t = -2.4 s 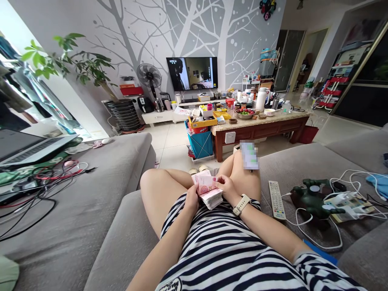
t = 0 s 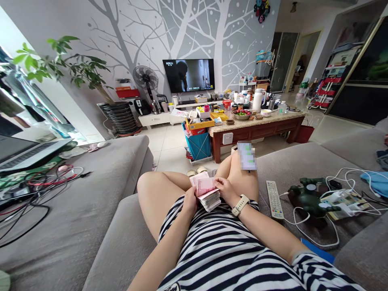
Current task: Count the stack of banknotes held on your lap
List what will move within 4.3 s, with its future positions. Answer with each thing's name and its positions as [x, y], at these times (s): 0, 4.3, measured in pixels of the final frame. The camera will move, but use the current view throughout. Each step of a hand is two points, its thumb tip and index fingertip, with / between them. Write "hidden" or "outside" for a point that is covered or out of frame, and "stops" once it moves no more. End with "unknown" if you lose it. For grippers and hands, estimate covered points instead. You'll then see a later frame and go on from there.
right hand: [213, 182]/[213, 185] [207, 172]/[212, 173]

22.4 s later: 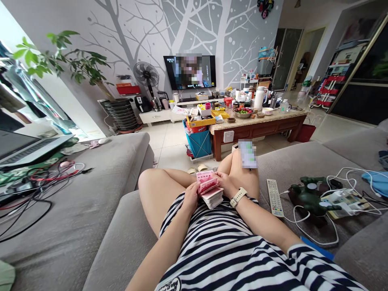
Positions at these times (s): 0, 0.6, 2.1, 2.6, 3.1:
stack of banknotes: [209, 189] [210, 189] [201, 188] [200, 193] [199, 198]
right hand: [212, 175]/[212, 177] [212, 177]/[212, 177] [203, 189]/[202, 189] [257, 158]/[256, 162] [255, 155]/[251, 157]

